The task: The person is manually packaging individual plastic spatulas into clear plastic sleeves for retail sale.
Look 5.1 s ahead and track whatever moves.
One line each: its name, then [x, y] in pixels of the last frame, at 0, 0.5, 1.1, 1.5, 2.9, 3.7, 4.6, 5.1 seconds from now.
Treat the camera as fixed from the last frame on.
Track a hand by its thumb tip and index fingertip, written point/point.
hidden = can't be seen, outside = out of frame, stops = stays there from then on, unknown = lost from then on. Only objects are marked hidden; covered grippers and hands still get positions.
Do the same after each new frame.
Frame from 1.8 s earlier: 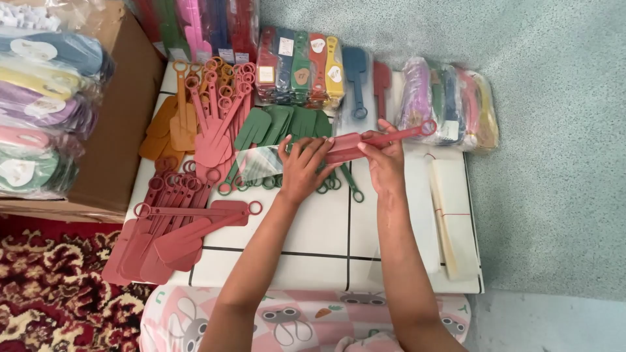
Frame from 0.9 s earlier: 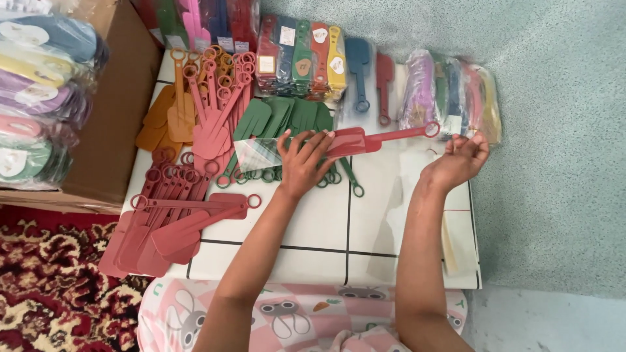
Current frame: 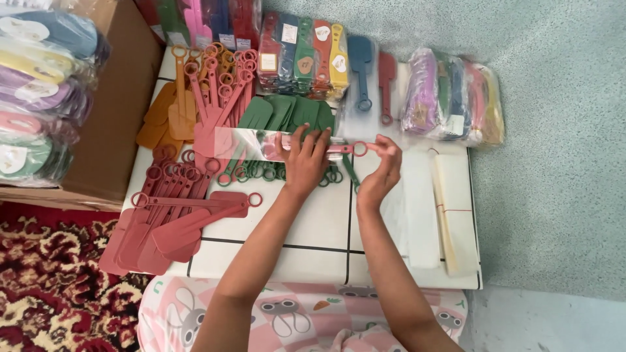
red plastic spatula: [315, 149] [313, 142] [296, 129] [318, 126] [386, 85] stops
clear plastic sleeve: [298, 146] [299, 136] [304, 133] [320, 132] [386, 97] stops
clear plastic sleeve: hidden hidden hidden hidden hidden [408, 213] [325, 206] [328, 192]
left hand: [324, 143]/[328, 131] [305, 130]/[311, 117] [319, 138]/[331, 128] [341, 156]/[350, 142] [326, 144]/[321, 139] [325, 144]/[320, 140] [329, 151]/[332, 148] [320, 145]/[321, 138]
right hand: [395, 147]/[371, 147] [365, 150]/[370, 147] [327, 168]/[328, 161] [331, 169]/[341, 155] [384, 151]/[404, 133] [396, 183]/[412, 174] [325, 186]/[359, 149] [323, 186]/[334, 163]

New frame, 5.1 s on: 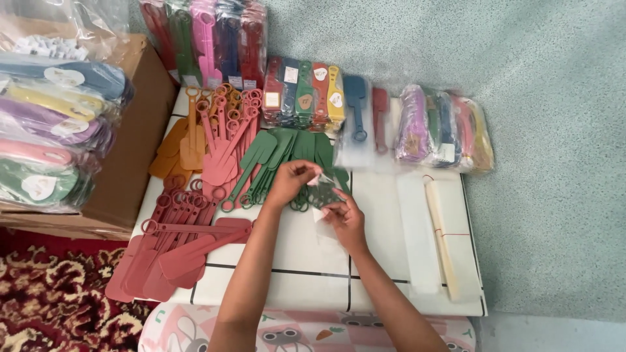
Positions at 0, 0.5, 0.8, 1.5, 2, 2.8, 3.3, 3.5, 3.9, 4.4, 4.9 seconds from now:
clear plastic sleeve: [329, 217] [306, 174] [306, 168] [301, 174] stops
left hand: [320, 172]/[322, 166] [264, 143]/[261, 141] [270, 143]/[264, 132] [261, 143]/[258, 143] [259, 141]/[256, 145] [262, 143]/[259, 149] [262, 142]/[261, 147] [262, 142]/[259, 149] [254, 141]/[254, 149] [257, 141]/[256, 151] [251, 141]/[251, 151]
right hand: [324, 211]/[334, 189] [343, 202]/[346, 196] [346, 202]/[348, 195] [352, 199]/[348, 200] [354, 198]/[349, 202] [358, 199]/[359, 196] [367, 200]/[360, 200] [362, 199]/[359, 199] [351, 199]/[355, 196] [354, 198]/[358, 199] [354, 196]/[351, 200]

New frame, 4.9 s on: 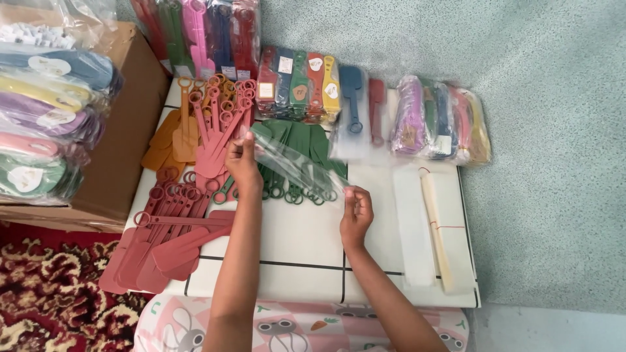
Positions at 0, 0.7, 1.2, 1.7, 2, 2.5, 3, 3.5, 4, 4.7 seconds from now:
red plastic spatula: [198, 243] [198, 243] [198, 243] [198, 243] [198, 243] [198, 243] [198, 243] [202, 229] [413, 130] [406, 135]
clear plastic sleeve: [297, 163] [298, 166] [304, 171] [303, 180] [303, 180] [302, 185] [296, 183] [293, 185] [293, 177] [291, 172]
left hand: [246, 134]/[247, 145] [252, 136]/[249, 145] [349, 191]/[351, 174] [347, 188]/[349, 182] [345, 186]/[347, 175] [336, 188]/[333, 186] [340, 178]/[335, 174] [337, 176]/[332, 174] [323, 162]/[319, 159] [318, 155]/[315, 157]
right hand: [351, 190]/[348, 194] [357, 193]/[349, 198] [362, 192]/[354, 196] [368, 193]/[354, 193] [364, 199]/[353, 193] [359, 192]/[353, 193] [251, 227]/[243, 222] [231, 232]/[233, 229] [366, 161]/[391, 152] [442, 144]/[431, 142]

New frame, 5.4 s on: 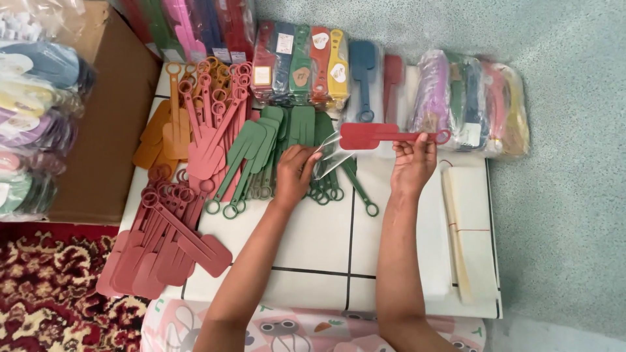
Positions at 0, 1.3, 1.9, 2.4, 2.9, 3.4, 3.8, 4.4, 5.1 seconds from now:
red plastic spatula: [393, 137] [384, 145] [363, 157] [362, 153] [343, 156] [345, 153] [341, 152] [322, 157] [319, 154]
clear plastic sleeve: [291, 172] [291, 175] [301, 178] [302, 176] [296, 168] [296, 164] [307, 162] [315, 161] [321, 156]
left hand: [319, 154]/[321, 150] [340, 173]/[331, 145] [344, 178]/[337, 150] [342, 174]/[331, 140] [319, 156]/[317, 146] [300, 150]/[305, 143] [301, 149]/[304, 136] [299, 154]/[301, 145] [292, 147]/[298, 138]
right hand: [425, 133]/[418, 138] [411, 133]/[433, 127] [417, 137]/[423, 137] [415, 137]/[420, 138] [398, 138]/[403, 140] [398, 141]/[403, 142] [397, 142]/[401, 140] [385, 145]/[380, 147] [388, 139]/[378, 143]

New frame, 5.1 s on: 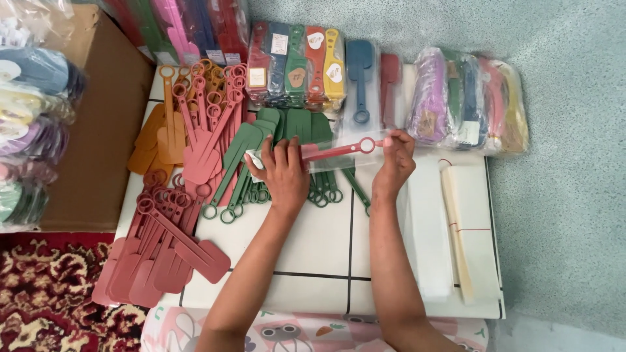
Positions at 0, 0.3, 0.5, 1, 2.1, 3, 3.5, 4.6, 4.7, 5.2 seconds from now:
red plastic spatula: [317, 155] [309, 158] [302, 160] [301, 162] [394, 91] [398, 94] [392, 91] stops
clear plastic sleeve: [319, 157] [319, 159] [316, 162] [314, 162] [396, 105] [398, 107] [392, 104] stops
left hand: [290, 149]/[296, 141] [292, 154]/[299, 141] [292, 154]/[302, 143] [295, 154]/[311, 144] [307, 149]/[298, 127] [309, 154]/[304, 143] [308, 152]/[303, 143] [304, 156]/[303, 152] [302, 156]/[303, 154] [355, 172]/[356, 162]
right hand: [387, 139]/[377, 143] [392, 139]/[381, 135] [382, 140]/[365, 142] [370, 163]/[369, 141] [400, 141]/[407, 136] [366, 132]/[391, 124] [355, 107]/[372, 86] [408, 186]/[417, 180] [413, 186]/[418, 184] [434, 180]/[438, 180]

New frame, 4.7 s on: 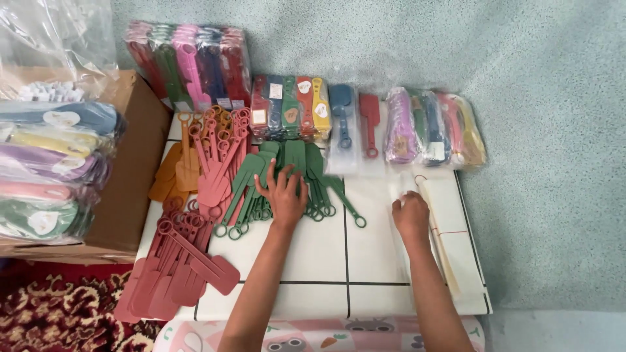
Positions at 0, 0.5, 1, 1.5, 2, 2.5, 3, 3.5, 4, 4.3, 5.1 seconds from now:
clear plastic sleeve: [405, 230] [407, 230] [322, 193] [314, 170] [316, 166] [318, 165] [316, 167] [315, 163] [317, 173] [312, 171] [306, 168]
left hand: [299, 176]/[300, 174] [344, 185]/[345, 176] [304, 163]/[303, 161] [274, 156]/[270, 151] [263, 155]/[263, 154] [267, 154]/[269, 153] [264, 155]/[263, 159] [259, 151]/[259, 158] [344, 176]/[343, 166] [335, 169]/[336, 160] [326, 164]/[326, 156]
right hand: [398, 200]/[402, 198] [411, 188]/[414, 188] [326, 206]/[322, 195] [354, 178]/[354, 175] [366, 170]/[367, 168] [372, 170]/[372, 168] [374, 169]/[369, 175] [374, 171]/[368, 179] [374, 171]/[367, 177] [360, 175]/[375, 170] [229, 265]/[223, 250]

